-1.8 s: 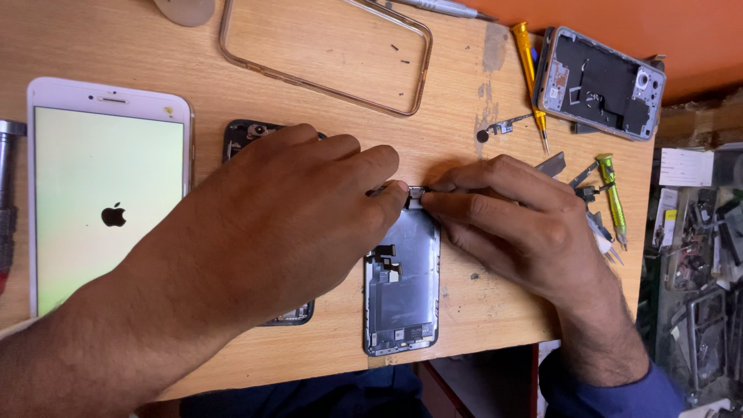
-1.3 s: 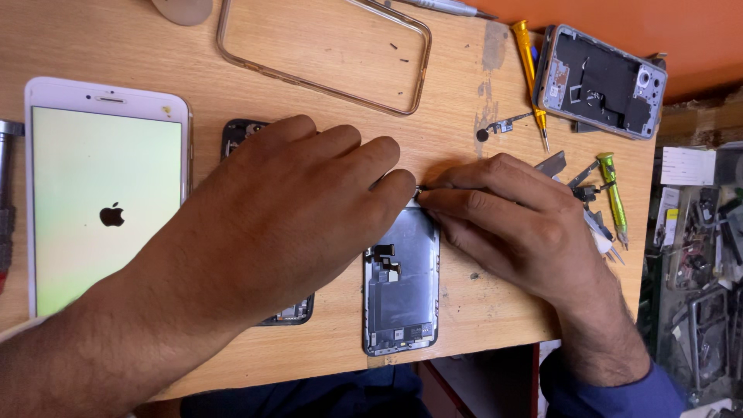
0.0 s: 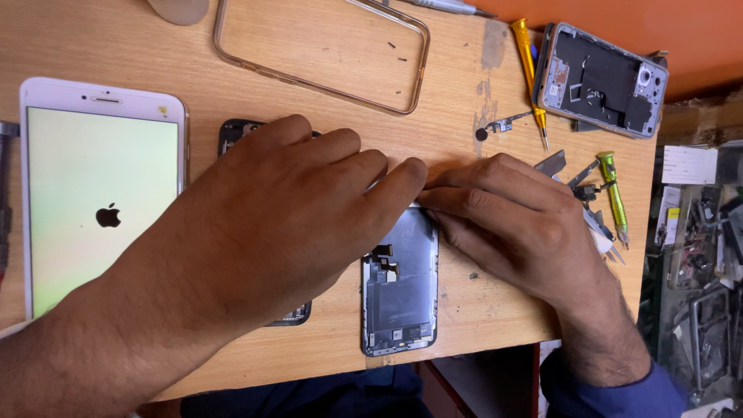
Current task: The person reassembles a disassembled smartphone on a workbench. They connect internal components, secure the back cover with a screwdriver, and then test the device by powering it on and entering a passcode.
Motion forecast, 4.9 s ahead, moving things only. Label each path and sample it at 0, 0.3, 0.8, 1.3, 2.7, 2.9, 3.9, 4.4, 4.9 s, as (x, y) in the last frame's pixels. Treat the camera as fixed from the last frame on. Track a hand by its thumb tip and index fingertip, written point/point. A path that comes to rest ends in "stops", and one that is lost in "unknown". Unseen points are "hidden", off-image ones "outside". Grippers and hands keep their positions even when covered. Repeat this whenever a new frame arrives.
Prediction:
detached phone display panel: (399, 276) (399, 277) (399, 276) (400, 279) (409, 294) (412, 301) (417, 295) (413, 264) (416, 255)
left hand: (350, 228)/(392, 168) (361, 212)/(378, 176) (344, 234)/(357, 210) (358, 214)/(370, 193) (385, 219)/(388, 208) (394, 227)/(389, 215) (424, 229)/(420, 193) (409, 211)/(404, 182) (405, 212)/(404, 181)
right hand: (432, 221)/(433, 200) (434, 219)/(432, 200) (436, 219)/(435, 199) (435, 222)/(435, 201) (447, 229)/(447, 213) (457, 238)/(454, 220) (461, 236)/(452, 213) (456, 231)/(443, 200) (460, 241)/(437, 193)

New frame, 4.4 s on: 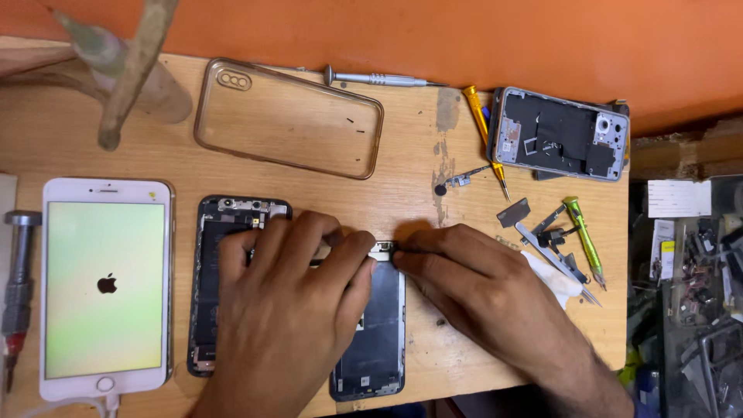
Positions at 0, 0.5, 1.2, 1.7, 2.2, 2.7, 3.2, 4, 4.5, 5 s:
detached phone display panel: (374, 323) (379, 313) (373, 322) (374, 349) outside outside outside outside outside (374, 395)
left hand: (369, 271)/(362, 246) (371, 270)/(366, 243) (356, 279)/(367, 256) (379, 293)/(378, 281) outside outside outside outside outside outside/(382, 360)
right hand: (419, 287)/(401, 260) (427, 295)/(397, 253) (415, 282)/(399, 257) (419, 301)/(408, 274) outside/(417, 401) outside outside outside (450, 361)/(453, 353) (411, 311)/(419, 306)

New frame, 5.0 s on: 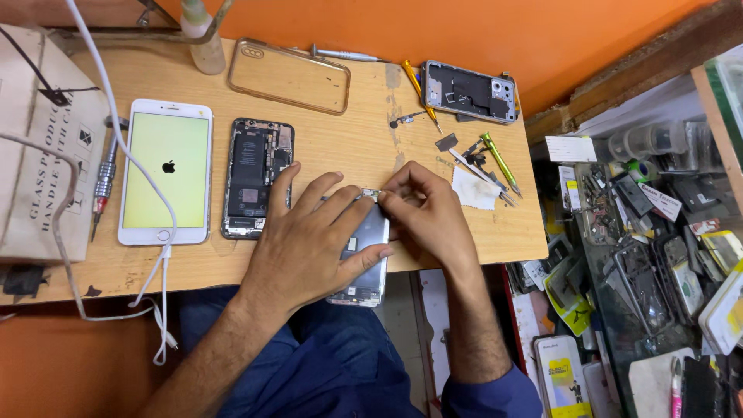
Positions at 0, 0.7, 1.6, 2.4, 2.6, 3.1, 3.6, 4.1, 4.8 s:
detached phone display panel: (365, 246) (367, 249) (372, 257) (376, 260) (376, 260) (374, 280) (367, 261) (368, 258) (374, 267)
silver screwdriver with red collar: (106, 176) (106, 176) (106, 176) (106, 176) (106, 176) (130, 164) (218, 65) (240, 72) (134, 122)
dark-bordered tablet glass panel: (93, 16) (93, 16) (93, 16) (93, 16) (93, 16) (93, 16) (93, 16) (93, 16) (46, 21)
left hand: (387, 253)/(365, 200) (392, 253)/(363, 205) (393, 249)/(368, 207) (402, 246)/(372, 204) (406, 245)/(373, 203) (398, 240)/(371, 201) (392, 236)/(365, 197) (395, 235)/(365, 200) (380, 237)/(367, 190)
right hand: (383, 194)/(388, 194) (456, 149)/(461, 145) (495, 189)/(494, 178) (503, 164)/(505, 152) (512, 148)/(510, 138) (137, 130)/(172, 106) (230, 36)/(222, 41) (266, 27)/(247, 14) (97, 202)/(111, 85)

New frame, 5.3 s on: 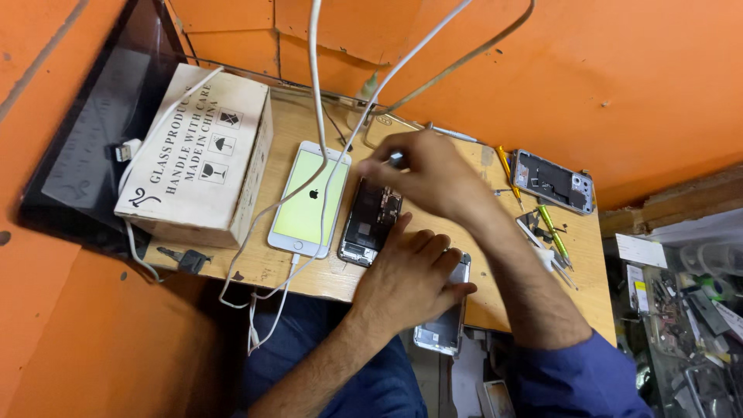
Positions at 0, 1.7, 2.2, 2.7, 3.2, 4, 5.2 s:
detached phone display panel: (445, 308) (435, 329) (439, 325) stops
dirty beige cable: (459, 64) (502, 27) (380, 45) (355, 54) (236, 142) (260, 159) hidden
left hand: (468, 293)/(448, 259) (459, 310)/(445, 276) (466, 304)/(449, 273) (468, 303)/(448, 272) (467, 303)/(446, 272) (463, 298)/(444, 265) (464, 294)/(450, 261)
right hand: (366, 172)/(377, 165) outside (386, 255)/(372, 221) (333, 252)/(310, 223) (319, 84)/(282, 52) (393, 217)/(405, 197) unknown

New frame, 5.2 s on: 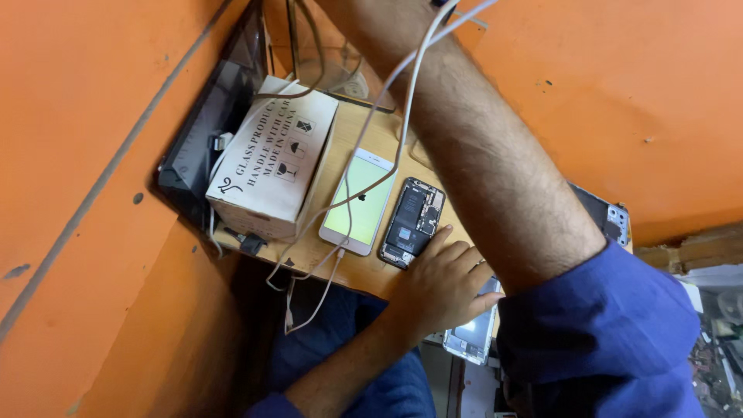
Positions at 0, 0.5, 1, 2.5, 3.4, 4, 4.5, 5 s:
detached phone display panel: (474, 325) (471, 325) (475, 318) (484, 310) (487, 302) stops
silver screwdriver with red collar: hidden hidden hidden (601, 225) (526, 163) (562, 218) (572, 222) (564, 225)
dark-bordered tablet glass panel: hidden hidden (402, 31) (361, 118) stops
dirty beige cable: hidden hidden (257, 74) (395, 185) stops

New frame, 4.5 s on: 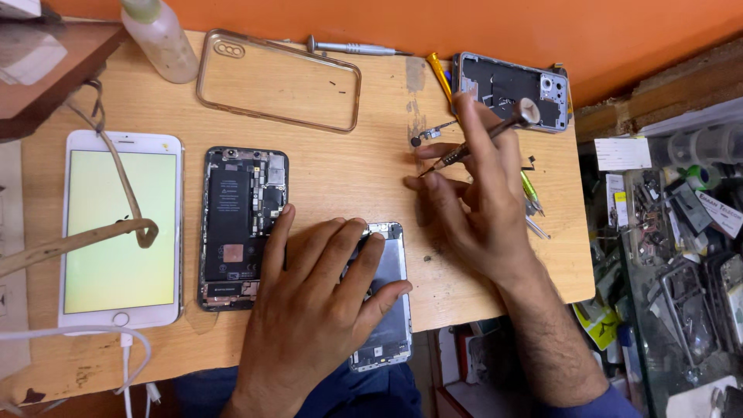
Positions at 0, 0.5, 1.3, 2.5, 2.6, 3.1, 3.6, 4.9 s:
detached phone display panel: (381, 302) (383, 300) (379, 300) (380, 303) (381, 304) (381, 302) (377, 295) (376, 284)
silver screwdriver with red collar: (474, 144) (464, 149) (467, 231) (458, 236) (458, 236) (457, 236) (471, 193) (447, 188)
left hand: (405, 293)/(371, 241) (401, 292)/(373, 240) (390, 273)/(372, 241) (383, 277)/(373, 242) (383, 276)/(373, 241) (392, 278)/(373, 242) (396, 282)/(370, 239) (398, 280)/(370, 235)
right hand: (427, 176)/(460, 102) (441, 174)/(457, 108) (434, 254)/(547, 191) (426, 254)/(543, 208) (426, 255)/(542, 208) (425, 253)/(544, 207) (438, 210)/(555, 166) (415, 208)/(509, 168)

